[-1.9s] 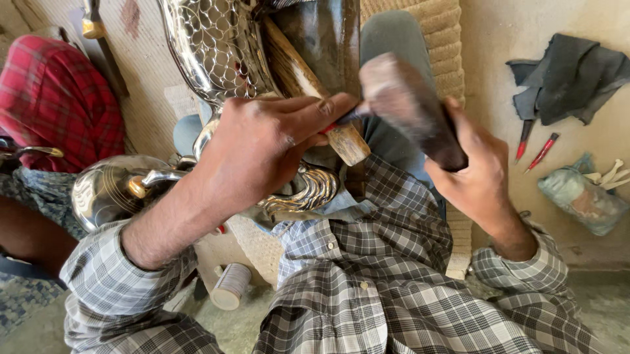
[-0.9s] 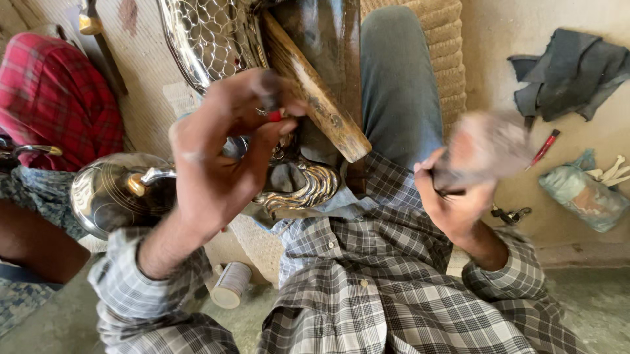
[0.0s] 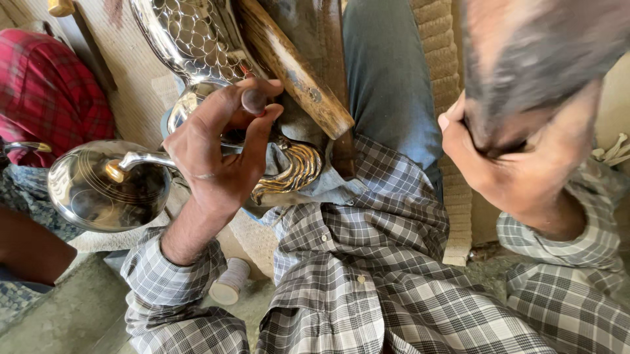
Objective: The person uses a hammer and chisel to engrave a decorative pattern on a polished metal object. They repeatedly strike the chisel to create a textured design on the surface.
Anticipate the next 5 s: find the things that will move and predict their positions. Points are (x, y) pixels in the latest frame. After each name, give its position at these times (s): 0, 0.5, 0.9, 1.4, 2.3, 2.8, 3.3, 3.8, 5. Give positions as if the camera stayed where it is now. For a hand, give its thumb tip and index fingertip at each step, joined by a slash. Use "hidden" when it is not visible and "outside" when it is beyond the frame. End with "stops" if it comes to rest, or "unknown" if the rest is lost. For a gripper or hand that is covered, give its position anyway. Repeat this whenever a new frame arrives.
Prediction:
dark wooden mallet: (532, 64) (368, 66) (385, 77) (437, 86) (451, 117) (450, 122) (436, 136) (459, 127) (460, 77)
steel chisel with red tape: (252, 106) (278, 98) (295, 98) (325, 108) (329, 132) (334, 132) (333, 137) (300, 126) (304, 120)
left hand: (270, 105)/(242, 86) (279, 101)/(270, 75) (296, 100)/(303, 65) (298, 111)/(336, 86) (316, 147)/(351, 116) (320, 136)/(356, 121) (322, 136)/(358, 129) (288, 134)/(314, 105) (291, 134)/(318, 100)
right hand: (459, 114)/(535, 71) (435, 98)/(441, 49) (437, 115)/(459, 62) (415, 149)/(444, 100) (393, 172)/(429, 127) (396, 171)/(456, 130) (396, 173)/(457, 139) (401, 159)/(462, 124) (431, 135)/(452, 92)

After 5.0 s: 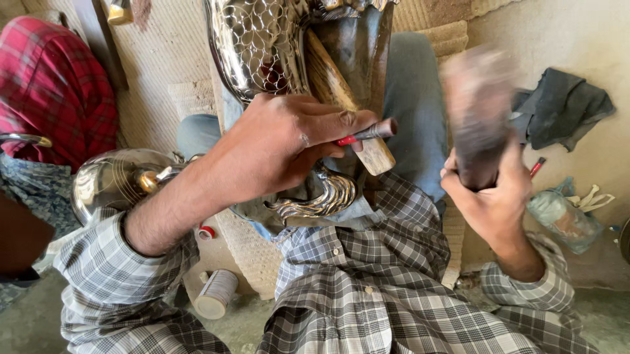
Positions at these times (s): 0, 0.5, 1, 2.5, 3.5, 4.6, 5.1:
dark wooden mallet: (479, 118) (425, 108) (407, 74) (557, 162) (416, 200) (478, 92) (419, 94)
steel chisel with red tape: (356, 137) (338, 128) (306, 134) (357, 137) (356, 180) (328, 101) (334, 109)
left hand: (339, 148)/(375, 121) (323, 137)/(343, 106) (310, 142)/(304, 108) (339, 150)/(377, 123) (336, 157)/(384, 173) (323, 117)/(335, 70) (323, 122)/(342, 80)
right hand: (448, 165)/(472, 130) (463, 141)/(503, 77) (483, 126)/(471, 81) (472, 166)/(546, 154) (424, 165)/(444, 169) (440, 147)/(474, 114) (449, 132)/(466, 92)

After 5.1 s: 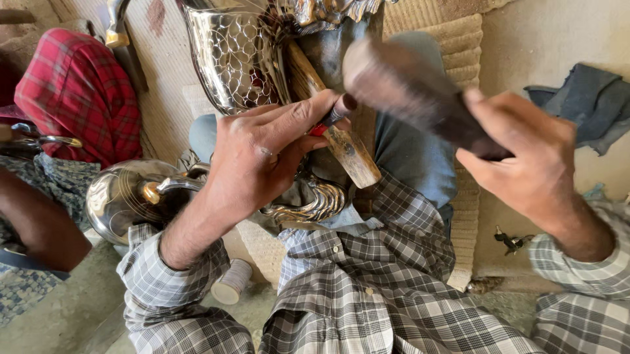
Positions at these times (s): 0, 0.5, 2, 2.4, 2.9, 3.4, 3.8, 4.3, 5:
dark wooden mallet: (423, 98) (414, 57) (370, 112) (437, 74) (455, 66) (517, 69) (451, 90) (416, 145) (489, 113)
steel chisel with red tape: (326, 122) (295, 121) hidden (302, 114) (314, 118) (325, 119) (344, 124) (351, 142) (303, 172)
left hand: (317, 134)/(332, 93) (299, 132)/(297, 96) (279, 135)/(245, 119) (308, 128)/(290, 90) (316, 129)/(313, 96) (324, 129)/(332, 93) (333, 132)/(352, 99) (338, 153)/(358, 129) (276, 172)/(299, 145)
right hand: (458, 137)/(472, 98) (461, 111)/(458, 45) (468, 135)/(439, 104) (483, 113)/(510, 77) (458, 123)/(477, 65) (464, 126)/(526, 52) (441, 154)/(469, 98) (412, 187)/(445, 146) (462, 153)/(509, 121)

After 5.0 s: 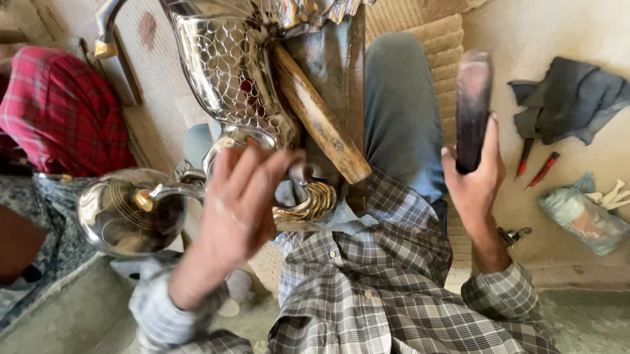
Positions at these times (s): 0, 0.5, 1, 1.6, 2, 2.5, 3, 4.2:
dark wooden mallet: (472, 113) (423, 131) stops
steel chisel with red tape: (293, 174) (295, 211) (296, 239) (303, 237) (308, 236) (314, 222) (310, 221) hidden
polished metal horse statue: (231, 79) (228, 73) (194, 91) (241, 90) (229, 95) (225, 105) (219, 101) (234, 94)
light brown wooden stick: (320, 113) (320, 113) (270, 80) (276, 79) stops
left hand: (267, 176)/(289, 148) (325, 209)/(300, 204) (298, 234)/(280, 229) (309, 237)/(307, 220) (304, 233)/(298, 214) (298, 217)/(299, 202) (308, 218)/(302, 190) (131, 191)/(139, 178)
right hand: (449, 153)/(491, 120) (421, 142)/(428, 117) (307, 176)/(299, 150) (333, 179)/(334, 149) (366, 214)/(372, 205) (360, 227)/(346, 220) (317, 255)/(314, 252) (311, 242)/(314, 205)

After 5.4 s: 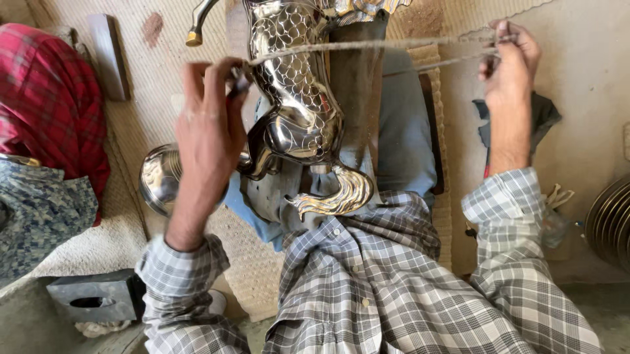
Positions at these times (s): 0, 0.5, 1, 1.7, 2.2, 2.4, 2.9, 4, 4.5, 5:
dark wooden mallet: (433, 133) hidden hidden (529, 147) (490, 105) (486, 101) (420, 103) (395, 108) (467, 64) (404, 76)
steel chisel with red tape: (239, 87) (244, 93) (238, 95) (306, 106) (350, 114) (354, 114) (350, 124) hidden (327, 111) (340, 112)
thin brown rope: (369, 45) (355, 61) (381, 76) stops
left hand: (233, 80)/(230, 59) (242, 89)/(228, 69) (237, 108)/(229, 84) (322, 124)/(303, 88) (344, 126)/(365, 81) (338, 128)/(370, 83) (330, 131)/(359, 96) (313, 141)/(302, 128) (330, 121)/(332, 89) (337, 122)/(343, 96)
right hand: (496, 30)/(493, 29) (442, 93)/(441, 81) (449, 146)/(449, 128) (483, 169)/(527, 146) (430, 166)/(450, 139) (439, 164)/(469, 136) (450, 141)/(477, 102) (475, 116)/(454, 82) (469, 111)/(487, 55) (454, 125)/(473, 71)

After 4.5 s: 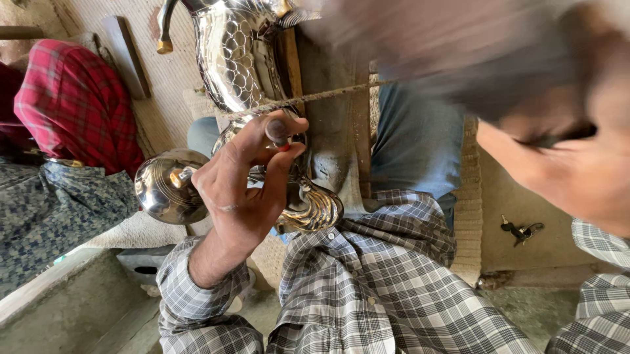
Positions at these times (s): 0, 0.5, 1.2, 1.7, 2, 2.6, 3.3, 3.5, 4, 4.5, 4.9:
dark wooden mallet: (463, 59) (382, 78) (407, 105) (455, 137) (465, 167) (520, 224) (524, 47) (490, 21) (421, 12) (327, 59) (316, 95)
steel chisel with red tape: (280, 136) (302, 132) (320, 139) (358, 145) (353, 167) (316, 77) (251, 125) (251, 133) (225, 155) (249, 149) (266, 159)
left hand: (290, 143)/(276, 114) (303, 140)/(299, 116) (314, 138)/(324, 122) (317, 147)/(365, 138) (326, 158)/(362, 155) (308, 96)/(337, 63) (273, 133)/(232, 96) (266, 141)/(227, 109) (248, 159)/(197, 140) (274, 156)/(223, 133) (279, 163)/(240, 147)
right hand: (475, 114)/(471, 59) (457, 130)/(453, 80) (459, 136)/(473, 83) (423, 177)/(452, 147) (407, 185)/(442, 166) (428, 182)/(477, 160) (456, 158)/(500, 104) (474, 121)/(504, 61) (437, 103)/(450, 18) (429, 95)/(369, 1) (436, 101)/(342, 61)

